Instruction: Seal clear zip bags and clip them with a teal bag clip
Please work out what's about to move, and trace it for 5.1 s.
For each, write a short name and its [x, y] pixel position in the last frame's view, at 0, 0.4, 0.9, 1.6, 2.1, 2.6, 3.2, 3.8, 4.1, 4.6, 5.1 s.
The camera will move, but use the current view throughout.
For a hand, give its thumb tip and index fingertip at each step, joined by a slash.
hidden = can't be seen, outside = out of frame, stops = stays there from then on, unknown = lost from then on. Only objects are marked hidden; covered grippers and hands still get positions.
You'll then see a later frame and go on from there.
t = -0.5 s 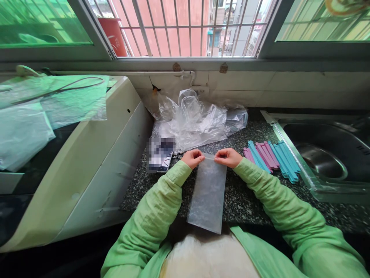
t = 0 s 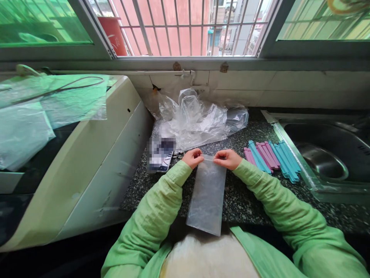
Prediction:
clear zip bag: [207, 195] [206, 195] [206, 197] [208, 189] [209, 191] [212, 182] [213, 181] [215, 176] [218, 173] [219, 172] [224, 166]
left hand: [204, 158]/[202, 158] [210, 160]/[203, 161] [212, 160]/[204, 162] [211, 160]/[208, 164] [214, 162]/[210, 165] [215, 164]/[210, 169] [217, 163]/[212, 169] [216, 163]/[212, 170] [217, 164]/[212, 171] [216, 165]/[212, 172] [217, 169]/[210, 174]
right hand: [213, 161]/[215, 163] [212, 161]/[215, 163] [212, 162]/[215, 163] [218, 160]/[220, 162] [216, 156]/[218, 159] [221, 151]/[222, 154] [222, 150]/[223, 152] [226, 146]/[227, 149] [228, 144]/[230, 147] [230, 144]/[230, 147] [237, 140]/[237, 143]

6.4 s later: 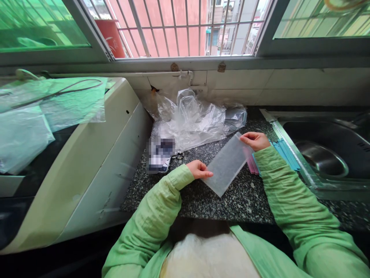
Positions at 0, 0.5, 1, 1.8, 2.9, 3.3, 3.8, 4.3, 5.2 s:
clear zip bag: [227, 164] [224, 167] [221, 170] [217, 177] [207, 187] [208, 185] [205, 182] [203, 184] [201, 188]
teal bag clip: [259, 155] [259, 155] [259, 155] [259, 155] [259, 155] [259, 155] [257, 156] [215, 155] [212, 160]
left hand: [215, 176]/[204, 179] [217, 176]/[205, 180] [216, 174]/[204, 181] [217, 176]/[205, 180] [214, 164]/[209, 171] [212, 161]/[209, 167] [212, 157]/[210, 159] [210, 158]/[210, 160] [207, 150]/[207, 160]
right hand: [239, 137]/[239, 139] [236, 139]/[236, 141] [232, 142]/[233, 144] [227, 146]/[228, 148] [218, 152]/[218, 154] [257, 148]/[257, 149] [255, 152]/[258, 154] [220, 158]/[220, 157] [215, 163]/[215, 161]

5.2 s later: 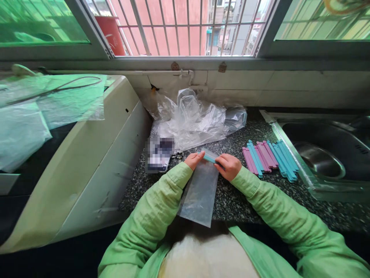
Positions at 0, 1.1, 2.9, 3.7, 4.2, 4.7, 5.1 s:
clear zip bag: [200, 188] [200, 187] hidden hidden hidden [200, 179] [199, 180]
teal bag clip: [212, 160] [211, 158] [211, 154] [213, 152] [223, 152] [229, 151] [231, 151]
right hand: [215, 163]/[215, 162] [216, 162]/[215, 160] [222, 157]/[222, 154] [226, 156]/[225, 154] [228, 154]/[228, 151] stops

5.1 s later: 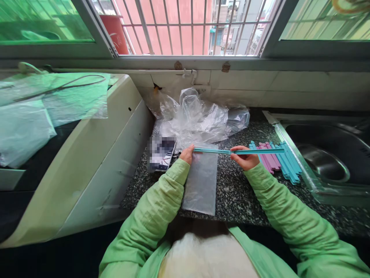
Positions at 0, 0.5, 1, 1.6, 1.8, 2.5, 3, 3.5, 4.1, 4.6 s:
left hand: [194, 143]/[202, 152] [195, 141]/[202, 152] [202, 154]/[203, 153] [205, 156]/[206, 154] [205, 156]/[206, 155] [204, 150]/[202, 155] stops

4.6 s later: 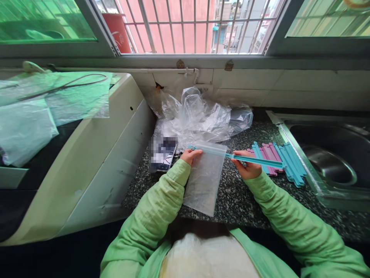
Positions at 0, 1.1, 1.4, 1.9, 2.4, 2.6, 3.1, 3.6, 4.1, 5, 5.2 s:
clear zip bag: [205, 178] [206, 179] [206, 179] [207, 180] [207, 180] [207, 180] [206, 181] [205, 181] [207, 182] [205, 191] [205, 191]
teal bag clip: [231, 157] [219, 153] [216, 153] [213, 154] [212, 153] [211, 153] [210, 153] [209, 153] [209, 153] [217, 163] [217, 163]
right hand: [233, 159]/[233, 153] [232, 160]/[231, 154] [232, 160]/[228, 153] [230, 160]/[226, 151] [230, 160]/[225, 151] [230, 159]/[224, 153] [229, 160]/[222, 155] [228, 161]/[221, 154] [228, 161]/[221, 155] [221, 158]/[221, 159] [222, 159]/[222, 160]

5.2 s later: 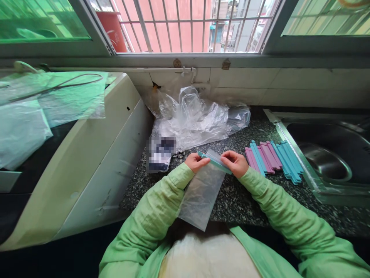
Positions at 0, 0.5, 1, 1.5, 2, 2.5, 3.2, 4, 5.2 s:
clear zip bag: [203, 190] [201, 191] [202, 189] [203, 189] [206, 185] [210, 179] [213, 177] [216, 174] [227, 164]
teal bag clip: [215, 162] [213, 163] [213, 161] [213, 161] [216, 158] [222, 152] [225, 151] [228, 149] [239, 142]
left hand: [213, 159]/[203, 164] [214, 160]/[206, 166] [212, 158]/[206, 159] [211, 157]/[205, 162] [213, 159]/[207, 162] [215, 162]/[207, 167] [217, 165]/[207, 170] [219, 169]/[206, 173] [218, 174]/[202, 175]
right hand: [220, 158]/[220, 159] [216, 165]/[218, 166] [216, 165]/[220, 167] [217, 164]/[221, 167] [220, 160]/[223, 162] [226, 155]/[228, 157] [228, 154]/[230, 156] [231, 151]/[233, 152] [241, 143]/[243, 144]

